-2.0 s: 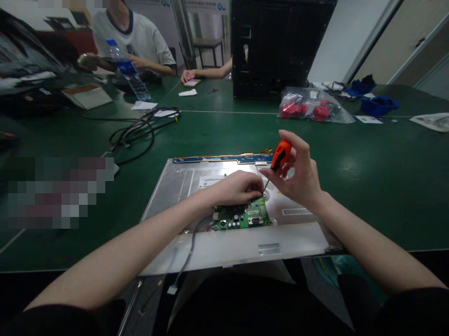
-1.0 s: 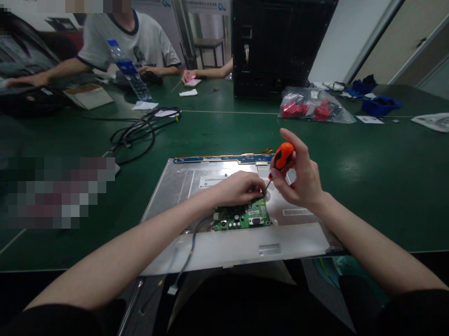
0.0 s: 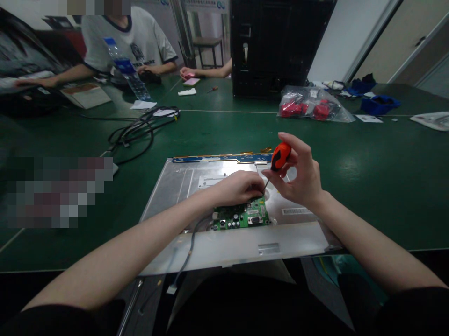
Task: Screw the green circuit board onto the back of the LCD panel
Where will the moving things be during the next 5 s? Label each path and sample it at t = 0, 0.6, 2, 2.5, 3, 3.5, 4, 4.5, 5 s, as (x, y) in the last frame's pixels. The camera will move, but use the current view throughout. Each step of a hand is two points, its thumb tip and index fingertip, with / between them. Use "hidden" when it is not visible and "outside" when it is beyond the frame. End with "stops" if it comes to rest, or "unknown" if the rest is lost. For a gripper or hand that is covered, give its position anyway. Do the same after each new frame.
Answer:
orange and black screwdriver: (279, 161) (277, 159) (281, 160) (283, 159) (281, 159) (280, 159) (295, 147) (288, 165) (292, 171)
small black screw: (224, 174) (224, 174) hidden hidden hidden hidden (270, 221) stops
left hand: (259, 195)/(261, 197) (259, 195)/(262, 197) (225, 176)/(223, 176) (226, 171)/(224, 173) (250, 228)/(255, 231) (262, 218)/(268, 219) (257, 233)/(267, 229) (261, 240)/(268, 228) (253, 241)/(268, 227)
right hand: (265, 172)/(278, 135) (267, 170)/(276, 135) (269, 171)/(284, 137) (271, 169)/(287, 135) (270, 169)/(281, 136) (270, 169)/(279, 137) (276, 159)/(298, 125) (272, 172)/(286, 147) (275, 178)/(292, 152)

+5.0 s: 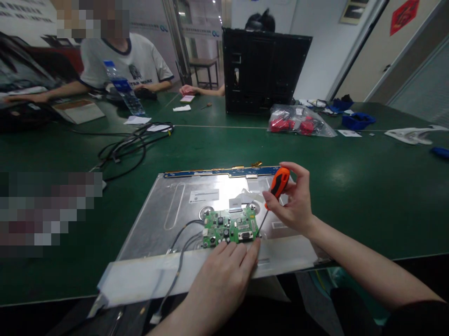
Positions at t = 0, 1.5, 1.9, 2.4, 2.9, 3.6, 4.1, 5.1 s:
orange and black screwdriver: (278, 187) (279, 203) (280, 209) (281, 214) (276, 215) (273, 211) stops
right hand: (263, 194)/(277, 169) (262, 214)/(282, 183) (263, 218)/(285, 188) (261, 225)/(286, 195) (268, 232)/(282, 199) (262, 228)/(280, 195) (262, 223)/(285, 195) (266, 226)/(282, 192)

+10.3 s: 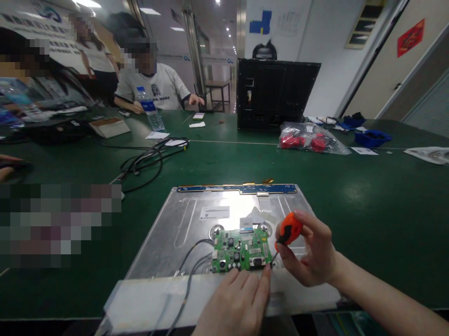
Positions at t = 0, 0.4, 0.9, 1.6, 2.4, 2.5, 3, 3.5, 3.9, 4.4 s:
orange and black screwdriver: (288, 231) (290, 232) (291, 231) (291, 232) (291, 231) (289, 231) (294, 232) (290, 230) (296, 235) (295, 234)

